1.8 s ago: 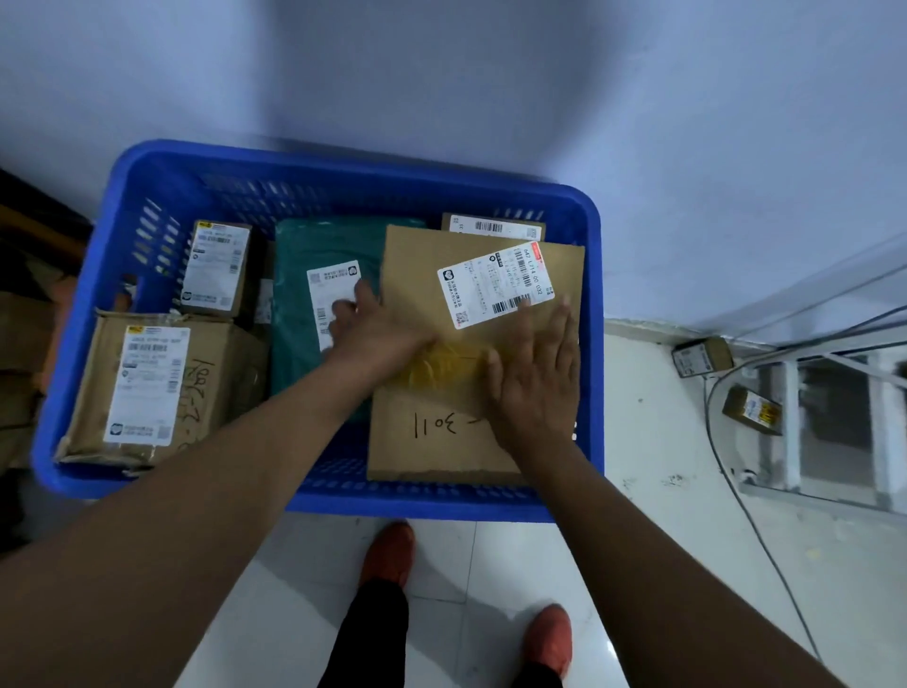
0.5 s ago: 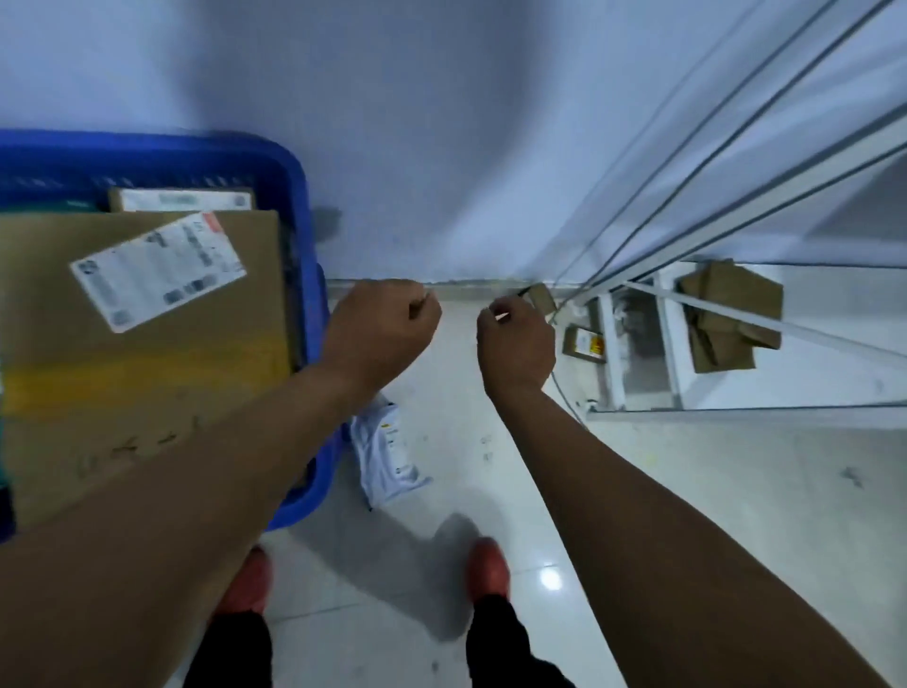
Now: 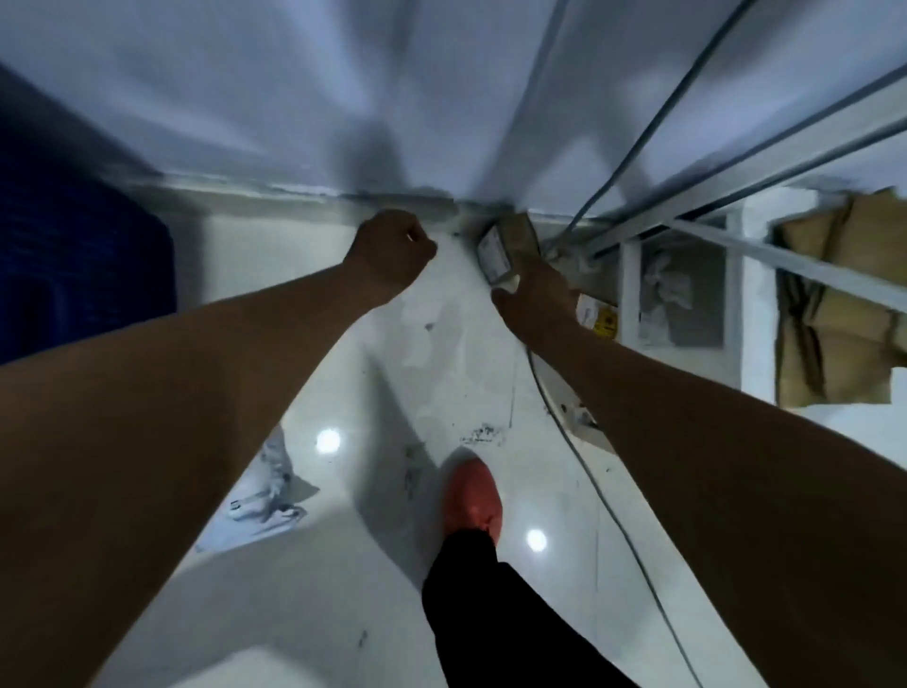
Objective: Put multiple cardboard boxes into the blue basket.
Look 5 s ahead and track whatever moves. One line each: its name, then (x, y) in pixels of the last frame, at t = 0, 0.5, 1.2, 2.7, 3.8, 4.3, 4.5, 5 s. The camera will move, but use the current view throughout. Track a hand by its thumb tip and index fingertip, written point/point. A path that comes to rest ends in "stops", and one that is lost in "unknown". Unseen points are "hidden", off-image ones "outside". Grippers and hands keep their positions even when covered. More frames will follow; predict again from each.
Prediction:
left hand: (432, 252)/(425, 264) (429, 273)/(423, 259) unknown
right hand: (495, 291)/(517, 259) (490, 245)/(500, 248) unknown

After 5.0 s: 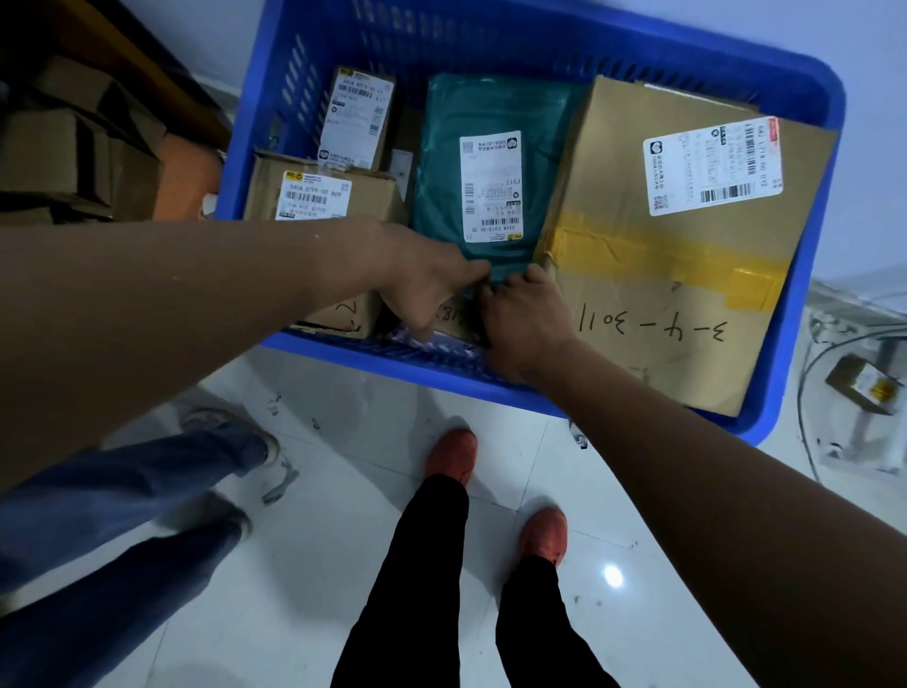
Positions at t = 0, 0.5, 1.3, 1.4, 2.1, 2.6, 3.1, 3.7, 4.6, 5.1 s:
small cardboard box with white label: (452, 321) (453, 334) (451, 339) (452, 337) hidden hidden hidden hidden hidden (463, 327)
small cardboard box with yellow and red sticker: (866, 384) (866, 384) (866, 384) (866, 384) (866, 384) (866, 384) outside outside hidden hidden
left hand: (431, 339)/(469, 283) (440, 361)/(449, 314) (474, 323)/(460, 286) (481, 309)/(468, 294) outside outside (834, 398)/(846, 359) outside unknown
right hand: (486, 336)/(488, 294) (496, 295)/(496, 304) (470, 352)/(474, 292) (476, 325)/(470, 283) outside outside (846, 394)/(874, 354) outside unknown

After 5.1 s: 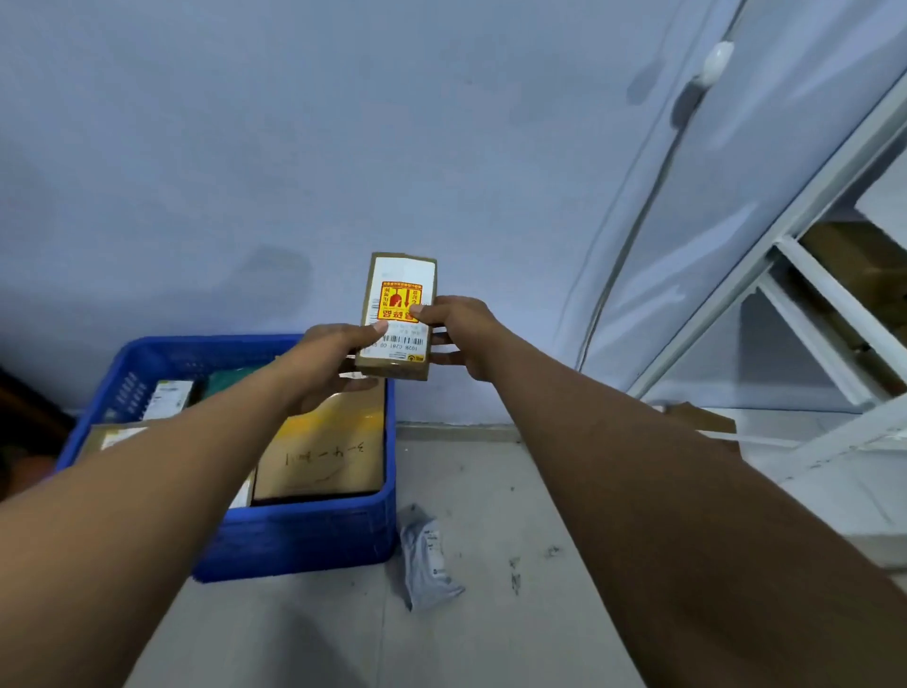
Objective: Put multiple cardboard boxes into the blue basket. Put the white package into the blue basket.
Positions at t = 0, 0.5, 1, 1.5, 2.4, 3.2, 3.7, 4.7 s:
small cardboard box with yellow and red sticker: (398, 315) (249, 396) (190, 371) (179, 400) stops
white plastic package: (428, 562) (428, 562) (428, 562) (428, 562) (428, 562) (448, 545) (407, 373) (227, 422)
left hand: (383, 324)/(387, 336) (229, 402)/(229, 413) (174, 376)/(174, 374) (215, 342)/(217, 349) (450, 546)/(440, 555) (438, 534)/(433, 536) (376, 370)/(384, 372) (198, 409)/(196, 416)
right hand: (417, 312)/(416, 312) (254, 390)/(255, 394) (192, 376)/(194, 381) (226, 358)/(222, 359) (465, 516)/(469, 520) (464, 538)/(462, 548) (433, 362)/(407, 374) (229, 419)/(249, 407)

